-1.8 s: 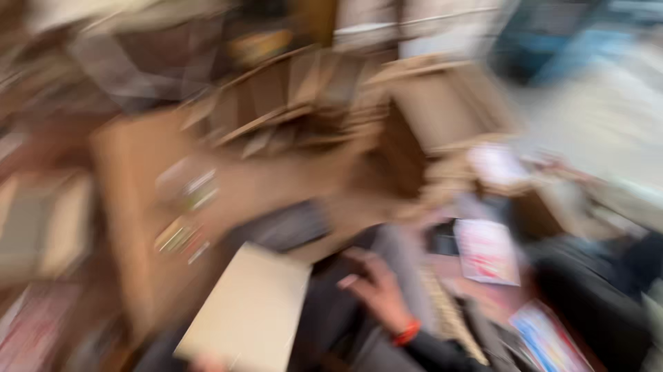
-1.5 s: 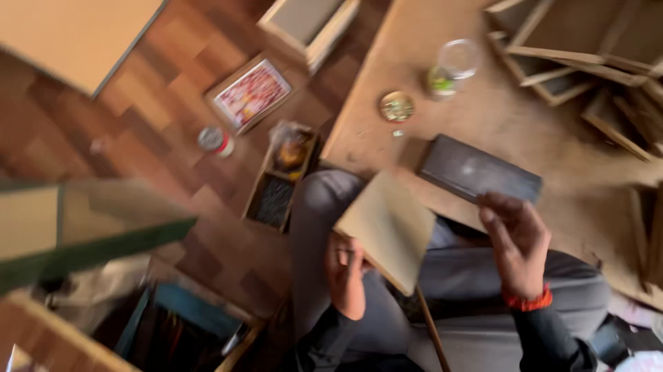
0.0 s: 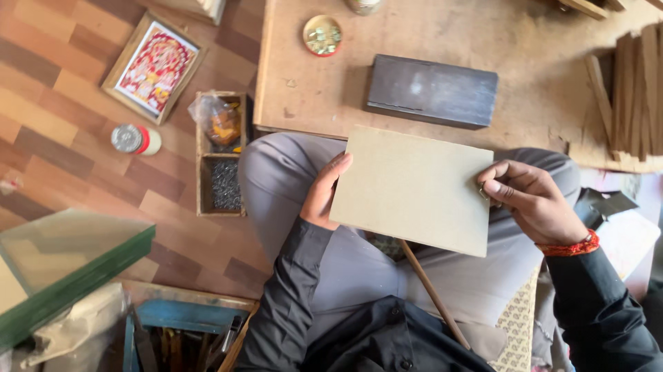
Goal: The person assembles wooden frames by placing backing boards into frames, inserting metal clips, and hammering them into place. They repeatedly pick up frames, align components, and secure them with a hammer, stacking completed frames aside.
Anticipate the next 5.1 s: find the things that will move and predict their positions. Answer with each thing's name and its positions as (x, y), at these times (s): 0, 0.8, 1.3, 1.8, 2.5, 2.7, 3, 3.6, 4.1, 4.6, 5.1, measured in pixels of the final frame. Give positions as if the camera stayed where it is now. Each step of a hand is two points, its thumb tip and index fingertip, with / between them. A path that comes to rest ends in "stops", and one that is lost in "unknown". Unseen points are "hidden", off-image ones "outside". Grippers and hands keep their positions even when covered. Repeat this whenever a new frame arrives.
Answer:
wooden frame with beige backing: (412, 191) (406, 157) (421, 117) (417, 112) (426, 109) (427, 111) (424, 110) (431, 109) (452, 73) (446, 68) (443, 69)
small metal hanger clip: (484, 190) (511, 151) (437, 113) (440, 97) (434, 95) hidden hidden hidden (431, 118) stops
left hand: (343, 158)/(362, 148) (391, 166)/(384, 157) (412, 109)/(411, 111) (414, 101)/(412, 102) (417, 97)/(416, 101) (416, 98)/(416, 103) (414, 96)/(413, 101) (243, 135)/(239, 131) (228, 178)/(224, 179) (224, 184)/(219, 185) (221, 185)/(222, 181)
right hand: (492, 182)/(484, 179) (518, 145)/(513, 148) (448, 107)/(441, 100) (440, 94)/(459, 85) (442, 90)/(439, 87) (443, 98)/(444, 94) (434, 92)/(440, 87) (468, 110)/(459, 89) (455, 124)/(456, 106) (434, 121)/(449, 99) (432, 122)/(446, 105)

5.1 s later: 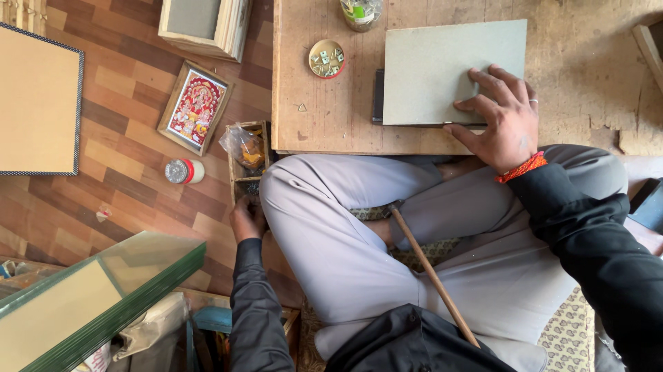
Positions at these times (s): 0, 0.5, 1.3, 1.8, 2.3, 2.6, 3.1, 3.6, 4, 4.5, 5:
wooden frame with beige backing: (454, 73) (450, 73) (448, 76) (438, 65) (439, 69) (441, 68) (438, 61) (441, 87) (440, 93) outside outside
wooden-handled hammer: (433, 274) (433, 274) (435, 264) (497, 165) (557, 168) (554, 155) (478, 173) (423, 252) stops
small metal hanger clip: (448, 124) (448, 124) (445, 128) (443, 115) (445, 124) (445, 124) (445, 124) (445, 124) (464, 146) hidden hidden
left hand: (258, 206)/(258, 203) (270, 145)/(266, 139) (442, 115)/(436, 115) (443, 110)/(436, 107) (432, 109)/(441, 93) (424, 109)/(442, 73) (423, 108)/(430, 58) (409, 142)/(420, 129) (387, 158)/(378, 123) (323, 138)/(315, 112) (218, 54)/(206, 36)
right hand: (449, 129)/(462, 110) (449, 129)/(461, 110) (454, 317)/(453, 266) (514, 232)/(519, 202) (528, 230)/(540, 208) (530, 228)/(538, 207) (494, 241)/(498, 209) (499, 253)/(501, 232) (478, 145)/(492, 108) outside (511, 151)/(513, 135)

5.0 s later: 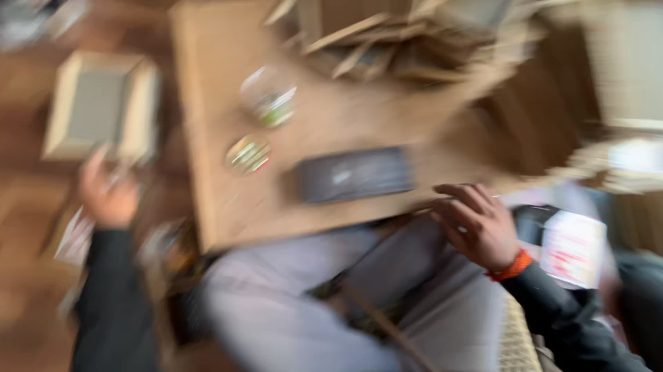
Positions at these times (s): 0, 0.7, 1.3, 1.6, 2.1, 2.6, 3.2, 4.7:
wooden frame with orange-brown backing: (98, 106) (62, 138) (42, 209) (248, 276) (409, 257) (392, 246) (406, 234) (353, 229)
small metal hanger clip: hidden hidden (262, 152) (389, 204) hidden hidden hidden (363, 196)
left hand: (130, 163)/(114, 147) (108, 160)/(101, 151) (94, 271)/(86, 243) (223, 326)/(221, 306) (319, 262)/(321, 238) (329, 228)/(336, 214) (329, 203)/(347, 197) (205, 301)/(201, 302)
right hand: (437, 215)/(434, 202) (251, 150)/(247, 143) (267, 151)/(264, 144) (388, 204)/(382, 201) (403, 262)/(392, 256) (368, 240)/(363, 229) (366, 251)/(360, 222) (364, 207)/(370, 170)

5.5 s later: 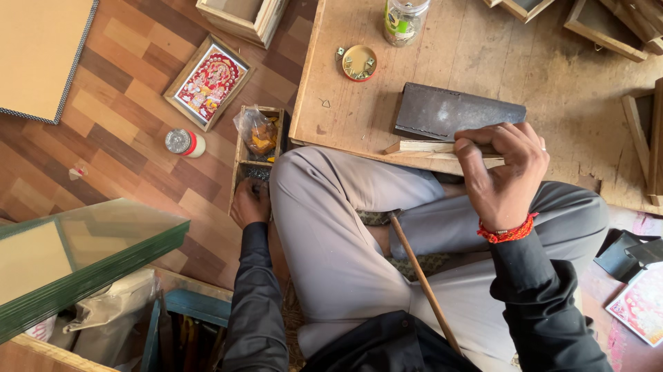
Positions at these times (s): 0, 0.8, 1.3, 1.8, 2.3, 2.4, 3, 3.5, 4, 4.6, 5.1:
wooden frame with orange-brown backing: (451, 155) (488, 160) (465, 98) (464, 90) (458, 86) (456, 87) (449, 86) (448, 86) (448, 88) (452, 91) (557, 131)
wooden-handled hammer: (425, 284) (425, 284) (425, 284) (425, 284) (452, 262) (478, 241) (523, 183) (524, 185) (494, 194) (482, 247) (410, 268)
left hand: (265, 185)/(260, 188) (251, 169)/(248, 172) (434, 124)/(439, 116) (475, 119)/(475, 115) (477, 130)/(475, 125) (473, 132)/(473, 127) (474, 135)/(471, 129) (465, 144)/(489, 100) (464, 143)/(490, 90) (450, 153)/(480, 128) (557, 199)/(561, 191)
right hand: (462, 143)/(463, 144) (517, 170)/(515, 152) (495, 164)/(477, 141) (493, 167)/(495, 144) (459, 311)/(473, 265) (477, 294)/(499, 260) (525, 251)/(540, 224) (526, 255)/(542, 232) (515, 262)/(526, 235) (485, 309)/(501, 275) (534, 268)/(607, 234)

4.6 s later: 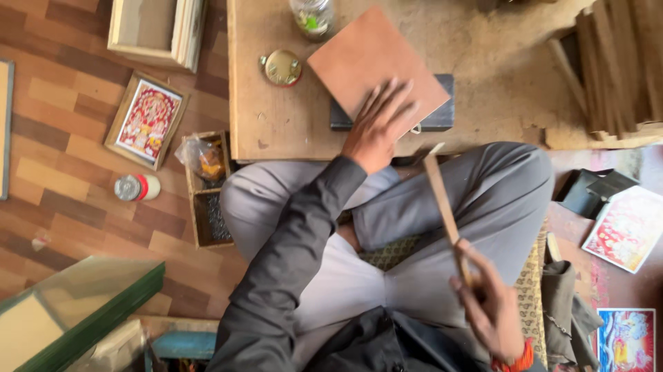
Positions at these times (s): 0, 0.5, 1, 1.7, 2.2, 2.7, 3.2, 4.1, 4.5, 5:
wooden frame with orange-brown backing: (377, 74) (460, 102) (638, 91) hidden hidden hidden hidden hidden hidden hidden
wooden frame with speckled pale green backing: (148, 23) (148, 23) (148, 23) (148, 23) (143, 16) (107, 17) (271, 136) (326, 206) (338, 205) (347, 153)
wooden-handled hammer: (449, 219) (394, 283) stops
small metal hanger clip: hidden hidden hidden hidden hidden (296, 62) (447, 147) (453, 172) (423, 211) (358, 155)
left hand: (393, 136)/(413, 106) (477, 170)/(480, 161) (343, 109)/(334, 65) (164, 86)/(140, 43) (156, 63)/(149, 40) (82, 70)/(80, 58) (217, 199)/(226, 172) (285, 289)/(291, 272) (326, 246)/(326, 217) (342, 166)/(344, 155)
right hand: (456, 283)/(465, 245) (481, 238)/(534, 193) outside (383, 118)/(380, 107) (264, 58)/(268, 51) (300, 67)/(305, 61) (455, 153)/(459, 152) (462, 177)/(463, 178) (428, 208)/(436, 212) (372, 149)/(372, 140)

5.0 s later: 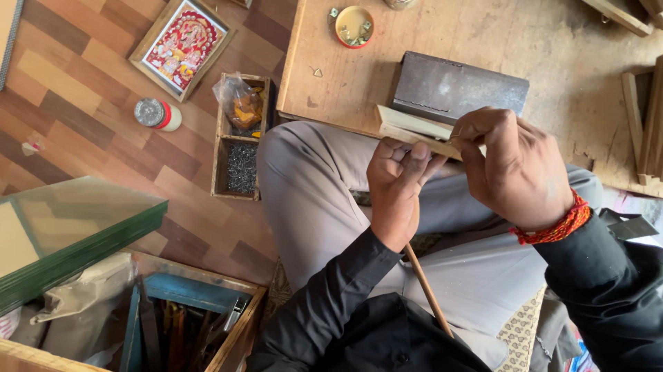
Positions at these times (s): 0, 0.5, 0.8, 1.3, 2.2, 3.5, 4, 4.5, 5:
wooden frame with speckled pale green backing: (430, 134) (444, 113) (448, 101) (443, 100) (451, 84) (451, 77) (460, 60) (444, 56) (443, 57)
wooden-handled hammer: (427, 287) (427, 287) (427, 287) (427, 287) (427, 287) (427, 287) (427, 287) (427, 287) (510, 213)
small metal hanger clip: (452, 139) hidden hidden hidden (489, 136) (489, 136) (489, 136) (486, 104) (485, 105)
left hand: (422, 147)/(422, 137) (437, 113)/(432, 110) (398, 118)/(397, 109) (249, 172)/(241, 165) (268, 118)/(265, 115) (475, 105)/(479, 101) (472, 117)/(470, 113) (469, 98)/(460, 96) (469, 103)/(465, 100)
right hand: (465, 137)/(477, 127) (455, 149)/(423, 109) (478, 130)/(501, 67) (499, 104)/(476, 89) (496, 144)/(482, 125) (478, 145)/(485, 119) (482, 131)/(487, 106) (443, 230)/(444, 195) (501, 272)/(523, 239)

